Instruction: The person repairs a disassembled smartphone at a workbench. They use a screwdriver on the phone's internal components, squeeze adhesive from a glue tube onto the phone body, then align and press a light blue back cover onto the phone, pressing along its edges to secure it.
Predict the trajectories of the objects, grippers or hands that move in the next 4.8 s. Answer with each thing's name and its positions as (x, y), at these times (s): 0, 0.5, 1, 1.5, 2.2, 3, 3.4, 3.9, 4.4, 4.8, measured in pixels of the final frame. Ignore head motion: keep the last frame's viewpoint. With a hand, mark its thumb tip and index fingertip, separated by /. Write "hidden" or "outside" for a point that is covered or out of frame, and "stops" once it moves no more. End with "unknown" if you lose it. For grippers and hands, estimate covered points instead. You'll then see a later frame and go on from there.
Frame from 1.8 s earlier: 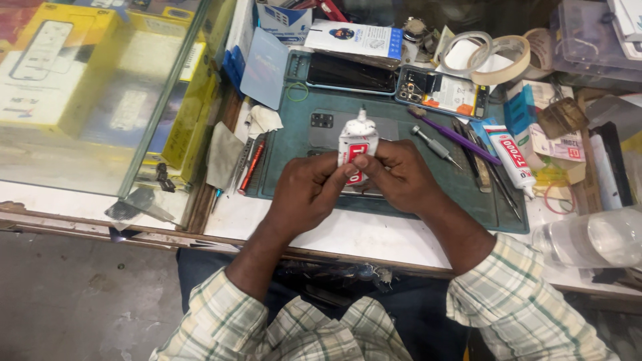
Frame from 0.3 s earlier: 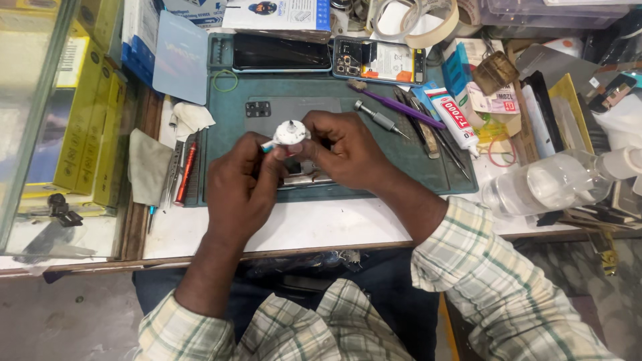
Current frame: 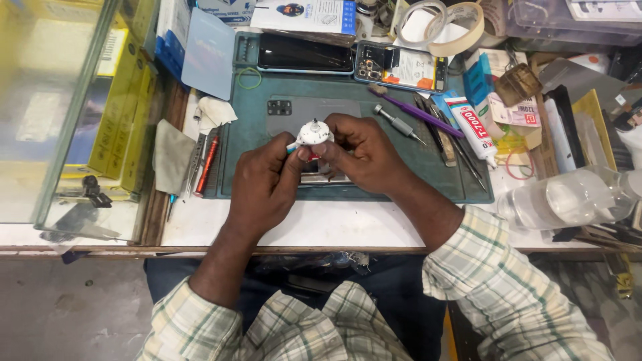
crumpled T-7000 glue tube: (314, 139) (314, 154) (321, 172) (327, 163) (339, 132) (315, 109) (295, 117) (285, 119) (284, 116) (299, 107)
left hand: (306, 147)/(291, 165) (308, 153)/(317, 163) (303, 158)/(325, 188) (311, 152)/(326, 192) (265, 176)/(253, 196) (261, 166)/(246, 165) (265, 168)/(250, 166) (262, 166)/(249, 165) (263, 165)/(250, 165) (254, 162)/(244, 160)
right hand: (320, 149)/(315, 147) (323, 157)/(305, 141) (316, 189)/(308, 147) (328, 174)/(320, 152) (346, 140)/(336, 118) (317, 99)/(310, 106) (292, 110)/(288, 118) (280, 113)/(284, 123) (282, 107)/(284, 120) (298, 97)/(293, 107)

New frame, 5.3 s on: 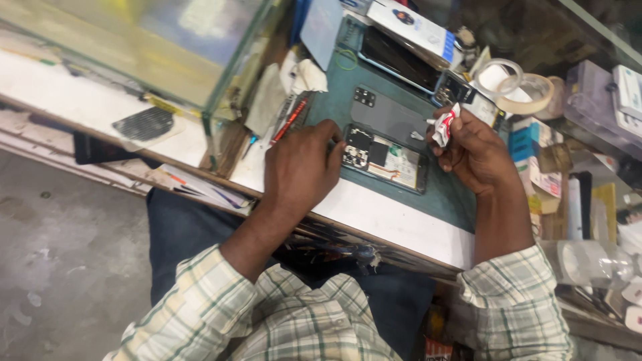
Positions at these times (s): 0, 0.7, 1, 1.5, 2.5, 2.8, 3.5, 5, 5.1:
crumpled T-7000 glue tube: (444, 125) (446, 159) (446, 158) (445, 158) (448, 196) (441, 200) (440, 198) (365, 168) (366, 167)
left hand: (341, 146)/(333, 141) (342, 156)/(332, 147) (343, 156)/(331, 147) (341, 157)/(330, 145) (341, 155)/(330, 147) (338, 154)/(330, 147) (338, 154)/(330, 147) (329, 129)/(325, 131) (324, 126)/(323, 129)
right hand: (459, 118)/(438, 117) (452, 153)/(446, 158) (451, 154)/(445, 154) (451, 152)/(445, 152) (457, 192)/(445, 189) (448, 195)/(437, 194) (447, 193)/(437, 189) (371, 161)/(359, 155) (371, 159)/(360, 154)

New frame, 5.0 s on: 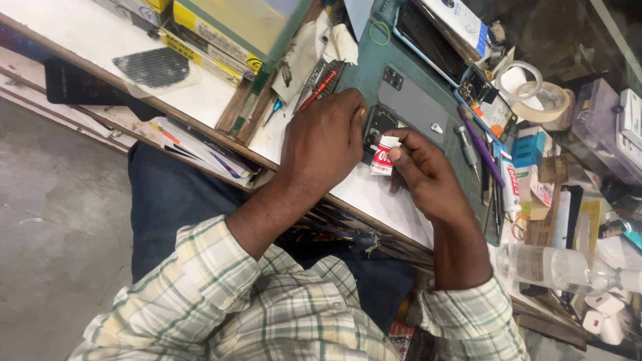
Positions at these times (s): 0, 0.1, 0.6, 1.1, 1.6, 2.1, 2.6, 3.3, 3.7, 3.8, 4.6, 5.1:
crumpled T-7000 glue tube: (384, 156) (385, 155) (384, 151) (385, 153) (528, 130) (478, 103) (449, 56) (441, 97) (442, 105) stops
small white glue cap: (436, 128) (436, 128) (436, 128) (436, 128) (436, 128) (436, 128) (436, 128) (492, 119) (489, 124) (488, 123) (483, 124) (483, 125)
left hand: (361, 111)/(357, 113) (357, 107)/(355, 110) (358, 106)/(355, 110) (357, 106)/(353, 113) (361, 115)/(357, 116) (456, 150)/(455, 95) (450, 66)/(450, 47) (454, 118)/(447, 105) (454, 125)/(456, 117) (454, 125)/(455, 117) (457, 127)/(458, 120) (451, 126)/(453, 119)
right hand: (392, 150)/(379, 142) (392, 148)/(380, 141) (392, 146)/(379, 139) (394, 145)/(380, 140) (543, 138)/(531, 114) (460, 113)/(507, 98) (439, 137)/(450, 125) (480, 124)/(489, 112) (473, 129)/(482, 118) (471, 129)/(480, 117) stops

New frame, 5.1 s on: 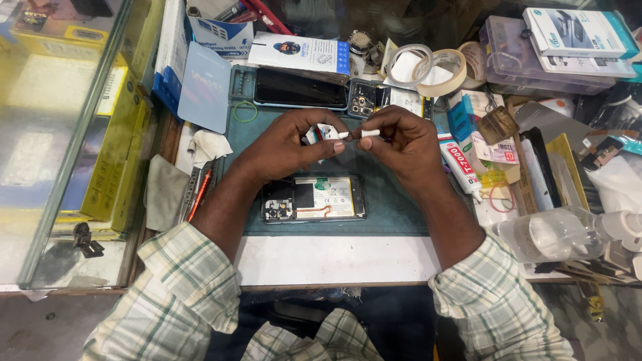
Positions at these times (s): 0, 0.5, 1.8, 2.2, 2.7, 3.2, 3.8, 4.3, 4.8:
crumpled T-7000 glue tube: (321, 136) (328, 141) (334, 144) (335, 143) (338, 147) (338, 150) (339, 155) (456, 116) (453, 118)
small white glue cap: (370, 133) (354, 143) (355, 147) (357, 144) (357, 148) (352, 151) (354, 156) hidden hidden
left hand: (342, 150)/(345, 140) (351, 159)/(347, 134) (348, 161)/(344, 116) (351, 163)/(348, 116) (356, 168)/(353, 114) (355, 171)/(356, 118) (354, 173)/(362, 104) (331, 138)/(327, 88) (318, 135)/(313, 115)
right hand: (363, 142)/(366, 129) (355, 151)/(353, 138) (358, 148)/(360, 156) (360, 146)/(364, 156) (360, 144)/(362, 155) (356, 148)/(357, 155) (355, 146)/(369, 164) (471, 107)/(480, 118) (450, 115)/(466, 115)

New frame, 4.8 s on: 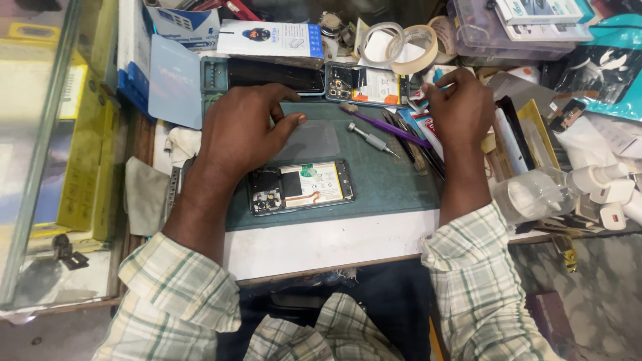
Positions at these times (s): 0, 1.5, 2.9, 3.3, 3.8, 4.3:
light blue phone back cover with grey inner side: (301, 141) (308, 128) (307, 123) (310, 143) (298, 183) (297, 184)
left hand: (300, 119)/(292, 99) (268, 121)/(257, 106) (268, 105)/(266, 117) (256, 84)/(255, 99) (238, 84)/(229, 93) (252, 109)/(235, 104)
right hand: (426, 90)/(442, 89) (339, 139)/(338, 103) (333, 159)/(334, 126) (326, 179)/(318, 133) (320, 212)/(299, 175) (321, 213)/(300, 176)

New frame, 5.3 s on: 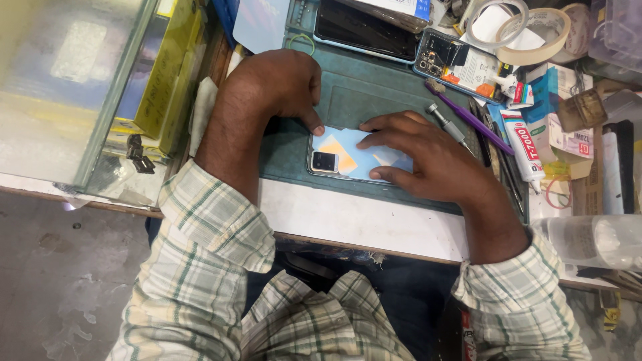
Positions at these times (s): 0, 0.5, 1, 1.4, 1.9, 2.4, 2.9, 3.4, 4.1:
light blue phone back cover with grey inner side: (361, 155) (362, 158) (361, 158) (360, 158) (361, 159) (379, 128) (396, 107) (402, 103) (429, 78)
opened smartphone body with white battery: hidden hidden hidden hidden hidden (384, 129) (407, 100) (411, 94) (442, 69)
left hand: (314, 139)/(304, 103) (315, 144)/(311, 116) (315, 143)/(312, 122) (316, 143)/(313, 123) (317, 151)/(310, 124) (348, 129)/(337, 115) (365, 107)/(361, 94) (377, 96)/(371, 81) (381, 61)/(370, 64)
right hand: (374, 178)/(363, 147) (390, 182)/(381, 142) (393, 179)/(387, 146) (401, 183)/(394, 144) (398, 195)/(397, 148) (412, 155)/(419, 110) (433, 105)/(428, 93) (440, 103)/(437, 90) (485, 87)/(470, 73)

